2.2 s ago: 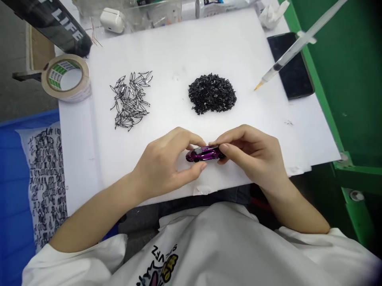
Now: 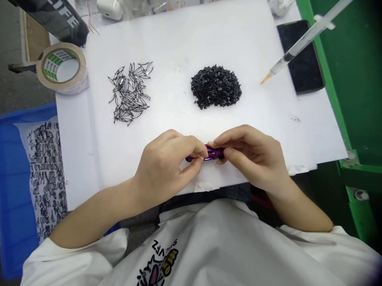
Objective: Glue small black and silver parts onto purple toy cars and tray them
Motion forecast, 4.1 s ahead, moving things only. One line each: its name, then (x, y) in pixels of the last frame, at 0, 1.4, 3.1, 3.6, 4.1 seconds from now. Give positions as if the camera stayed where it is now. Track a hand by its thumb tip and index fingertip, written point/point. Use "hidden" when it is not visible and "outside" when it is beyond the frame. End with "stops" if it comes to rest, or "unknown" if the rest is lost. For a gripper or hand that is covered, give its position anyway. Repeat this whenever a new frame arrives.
left hand: (197, 155)/(204, 159) (194, 165)/(198, 150) unknown
right hand: (224, 151)/(215, 144) (228, 159)/(216, 148) unknown

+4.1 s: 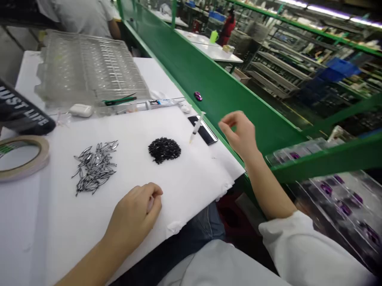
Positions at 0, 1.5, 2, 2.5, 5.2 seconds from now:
purple toy car: (198, 96) (194, 166) (169, 202) (165, 195) (163, 192)
glue syringe with yellow tip: (196, 128) (196, 128) (196, 128) (188, 149) (192, 143)
left hand: (156, 195)/(159, 198) (147, 195)/(148, 194) (169, 216)/(169, 196) (162, 201)/(160, 190) (159, 196)/(162, 190)
right hand: (221, 124)/(222, 121) (201, 157)/(197, 150) (206, 129)/(216, 108) (178, 143)/(176, 135) (189, 131)/(189, 143)

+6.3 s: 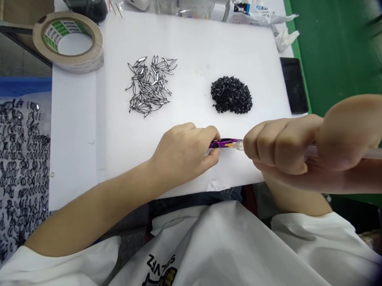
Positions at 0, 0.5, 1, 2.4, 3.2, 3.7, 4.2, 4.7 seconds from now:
glue syringe with yellow tip: hidden (313, 132) (315, 68) stops

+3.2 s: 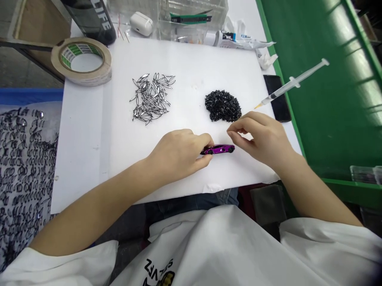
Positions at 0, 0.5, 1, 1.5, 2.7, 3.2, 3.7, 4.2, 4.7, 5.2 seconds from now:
thin silver and black window trim: hidden hidden hidden hidden hidden hidden hidden hidden (247, 140) (221, 146)
white tissue: (211, 188) (211, 188) (211, 188) (211, 188) (211, 188) (205, 210) (209, 198) (207, 196) (210, 187) (210, 187)
left hand: (207, 153)/(208, 147) (209, 151)/(206, 146) (209, 151)/(205, 147) (208, 156)/(208, 149) (198, 194)/(193, 185) (216, 213)/(212, 214) (218, 211)/(214, 205) (214, 207)/(214, 207) (208, 170)/(213, 153) (212, 155)/(214, 141)
right hand: (231, 133)/(229, 135) (220, 150)/(218, 150) (222, 149)/(215, 150) (242, 136)/(236, 136) (247, 210)/(242, 213) (221, 213)/(217, 215) (221, 207)/(219, 205) (241, 202)/(240, 203) (256, 142)/(255, 143) (233, 145)/(230, 145)

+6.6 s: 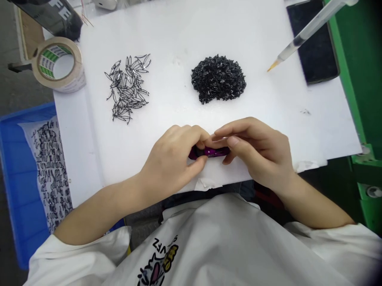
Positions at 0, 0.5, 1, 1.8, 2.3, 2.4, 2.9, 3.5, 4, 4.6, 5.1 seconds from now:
thin silver and black window trim: (204, 155) (201, 162) (202, 165) (203, 164) (209, 159) (209, 157) (212, 156) (208, 153) (208, 152) (206, 149) hidden
left hand: (200, 153)/(206, 148) (196, 161)/(202, 140) (193, 161)/(192, 153) (190, 160)/(186, 166) (194, 156)/(192, 164) (195, 155)/(194, 161) (198, 154)/(201, 159) (191, 151)/(193, 161) (192, 149)/(193, 159) (190, 148)/(194, 155) (193, 153)/(195, 140)
right hand: (230, 141)/(218, 137) (223, 154)/(203, 142) (232, 145)/(218, 139) (232, 143)/(218, 139) (214, 162)/(217, 159) (215, 158)/(217, 156) (224, 154)/(218, 144) (222, 150)/(214, 130) (220, 149)/(212, 131) (220, 149)/(210, 132) (212, 152)/(205, 136)

